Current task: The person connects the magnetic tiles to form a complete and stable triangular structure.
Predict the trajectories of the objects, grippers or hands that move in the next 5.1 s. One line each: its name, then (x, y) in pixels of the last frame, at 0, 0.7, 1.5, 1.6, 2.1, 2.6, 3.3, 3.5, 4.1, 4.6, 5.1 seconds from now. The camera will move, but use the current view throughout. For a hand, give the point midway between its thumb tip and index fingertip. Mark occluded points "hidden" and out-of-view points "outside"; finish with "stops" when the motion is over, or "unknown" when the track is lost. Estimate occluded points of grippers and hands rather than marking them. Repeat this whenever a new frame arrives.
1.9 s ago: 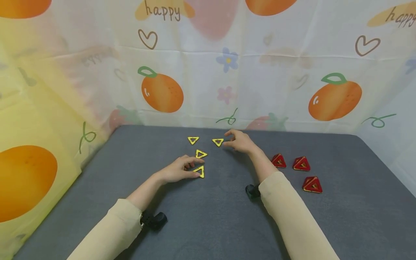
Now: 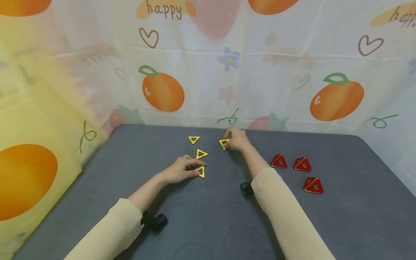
yellow and red triangular magnetic tile: (224, 144) (229, 155) (226, 191) (226, 193) (224, 198) stops
yellow and red triangular magnetic tile: (201, 171) (201, 171) (201, 171) (201, 171) (201, 171) (200, 171) (199, 173) (201, 175) (214, 188) (218, 192) (218, 192)
left hand: (200, 168) (199, 169) (199, 169) (199, 169) (199, 169) (199, 169) (197, 172) (200, 176) (212, 190) (215, 194) (216, 195)
right hand: (220, 142) (223, 152) (220, 187) (220, 189) (219, 195) stops

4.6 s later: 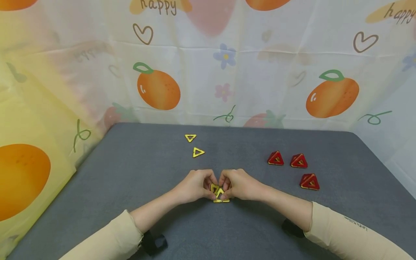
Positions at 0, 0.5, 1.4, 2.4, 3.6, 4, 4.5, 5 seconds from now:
yellow and red triangular magnetic tile: (198, 152) (198, 152) (198, 152) (198, 152) (197, 151) (200, 150) (207, 147) (218, 165)
right hand: (217, 193) (217, 192) (216, 192) (205, 149) (193, 150) (196, 149) (201, 147) (212, 167)

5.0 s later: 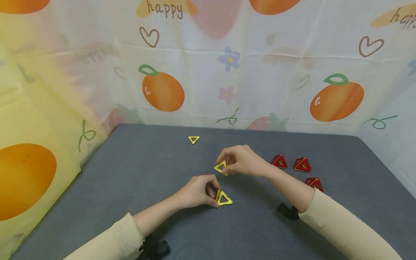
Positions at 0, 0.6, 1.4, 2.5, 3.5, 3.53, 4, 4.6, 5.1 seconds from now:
yellow and red triangular magnetic tile: (222, 168) (230, 188) (227, 193) (227, 196) stops
right hand: (216, 169) (225, 190) (222, 195) (220, 196) (220, 170) (219, 167) (206, 141) (190, 137) (188, 141)

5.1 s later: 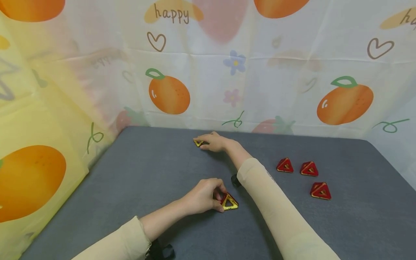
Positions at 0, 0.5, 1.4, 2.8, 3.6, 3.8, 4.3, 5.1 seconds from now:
yellow and red triangular magnetic tile: (199, 143) (204, 145) (212, 137) (231, 182) (232, 203) stops
right hand: (193, 143) (199, 147) (204, 134) (229, 183) (231, 202) (230, 203) (229, 201) (231, 203)

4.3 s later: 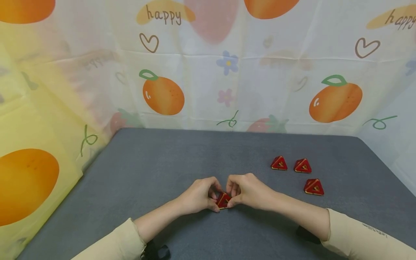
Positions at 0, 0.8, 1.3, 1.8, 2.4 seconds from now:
yellow and red triangular magnetic tile: (224, 201) (225, 200) (232, 197) (259, 180) hidden
left hand: (216, 200) (219, 202) (225, 199) (252, 180) unknown
right hand: (223, 199) (226, 202) (233, 199) (258, 183) unknown

